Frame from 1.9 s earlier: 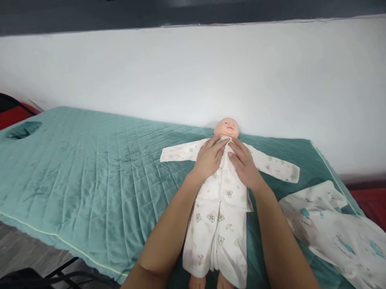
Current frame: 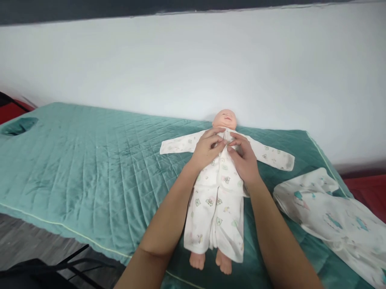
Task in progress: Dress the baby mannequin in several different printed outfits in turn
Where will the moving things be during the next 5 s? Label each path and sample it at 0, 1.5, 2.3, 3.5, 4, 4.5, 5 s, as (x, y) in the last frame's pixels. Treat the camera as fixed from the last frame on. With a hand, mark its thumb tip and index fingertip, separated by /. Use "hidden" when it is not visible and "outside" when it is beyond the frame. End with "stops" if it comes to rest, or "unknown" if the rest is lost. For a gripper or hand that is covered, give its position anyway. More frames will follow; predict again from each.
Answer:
white printed baby shirt: (223, 163) (222, 154) (222, 154) (220, 155) (243, 156) (255, 162) (252, 174)
left hand: (225, 142)/(224, 148) (222, 163)/(225, 161) (221, 162)/(220, 163) (198, 140)/(202, 146) (193, 140)/(192, 141) unknown
right hand: (229, 149)/(229, 147) (224, 162)/(227, 149) (224, 164)/(227, 150) (227, 161)/(231, 161) (256, 150)/(252, 151) (273, 156)/(281, 150) (248, 151)/(242, 140)

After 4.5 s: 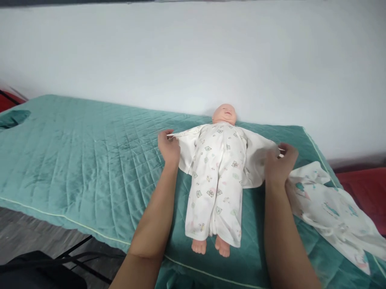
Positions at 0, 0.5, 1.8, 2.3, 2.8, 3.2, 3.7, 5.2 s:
baby mannequin: (220, 162) (220, 162) (215, 165) (222, 160) (226, 162) (226, 164) (219, 163) (217, 153)
white printed baby shirt: (253, 157) (250, 168) (189, 154) (189, 158) (195, 154) (194, 155) (190, 155) (249, 159)
right hand: (271, 150)/(278, 144) (247, 145)/(241, 135) (210, 140)/(203, 133) (189, 140)/(187, 135) (200, 134)/(200, 132) (196, 135)/(196, 132) (215, 128)/(211, 122) (262, 141)/(257, 140)

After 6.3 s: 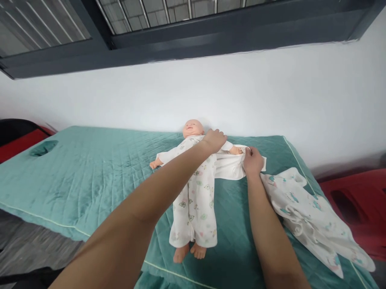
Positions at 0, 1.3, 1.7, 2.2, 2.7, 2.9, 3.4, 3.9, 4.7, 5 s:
white printed baby pants: (195, 201) (194, 195) (192, 201) (193, 204) (194, 206) (195, 206) (196, 210) (196, 212) (198, 216) (197, 212)
left hand: (216, 144)/(221, 141) (191, 151)/(195, 144) (189, 160)/(194, 156) (188, 160)/(192, 159) (189, 160)/(190, 162) (183, 167)/(186, 169) (185, 176)/(186, 179) (184, 179)/(186, 181) (179, 197)/(184, 187) (180, 190)/(185, 183)
right hand: (248, 149)/(246, 148) (209, 156)/(212, 146) (197, 168)/(201, 148) (195, 169)/(203, 168) (198, 173)/(213, 181) (198, 174)/(212, 180) (198, 180)/(209, 185) (201, 188)/(209, 191) (208, 196)/(217, 199) (203, 205)/(212, 192)

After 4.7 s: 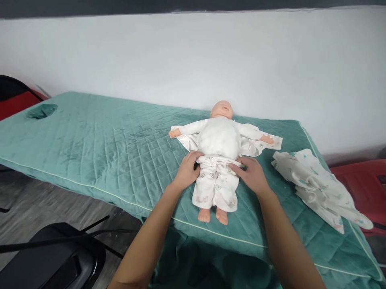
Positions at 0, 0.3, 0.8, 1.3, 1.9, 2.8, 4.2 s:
white printed baby pants: (217, 182) (217, 179) (216, 176) (216, 177) (220, 180) (220, 189) (226, 186)
left hand: (198, 165)/(204, 156) (199, 159)/(205, 152) (198, 162)/(204, 160) (198, 166)/(205, 163) (197, 184)/(202, 182) (213, 219)/(216, 186) (241, 166)/(234, 162)
right hand: (229, 165)/(236, 169) (225, 172)/(232, 162) (227, 162)/(232, 164) (230, 171)/(232, 173) (219, 207)/(223, 177) (223, 218)/(229, 204) unknown

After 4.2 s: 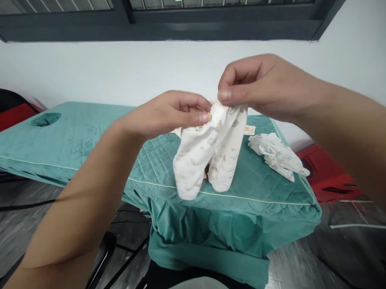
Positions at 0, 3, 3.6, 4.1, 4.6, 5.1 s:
white printed baby shirt: (250, 130) (250, 130) (184, 127) (232, 155) (191, 180) (89, 198)
white printed baby pants: (210, 149) (200, 170) (202, 160) (220, 147) (209, 167) (112, 183)
left hand: (202, 107)/(201, 109) (119, 120)/(117, 119) (189, 148)/(195, 144) (213, 130)/(218, 129) (204, 190)/(189, 157) (90, 191)/(82, 190)
right hand: (215, 96)/(221, 104) (180, 112)/(189, 119) (198, 127)/(197, 129) (228, 154)/(226, 143) (204, 161)/(190, 159) (181, 206)/(177, 201)

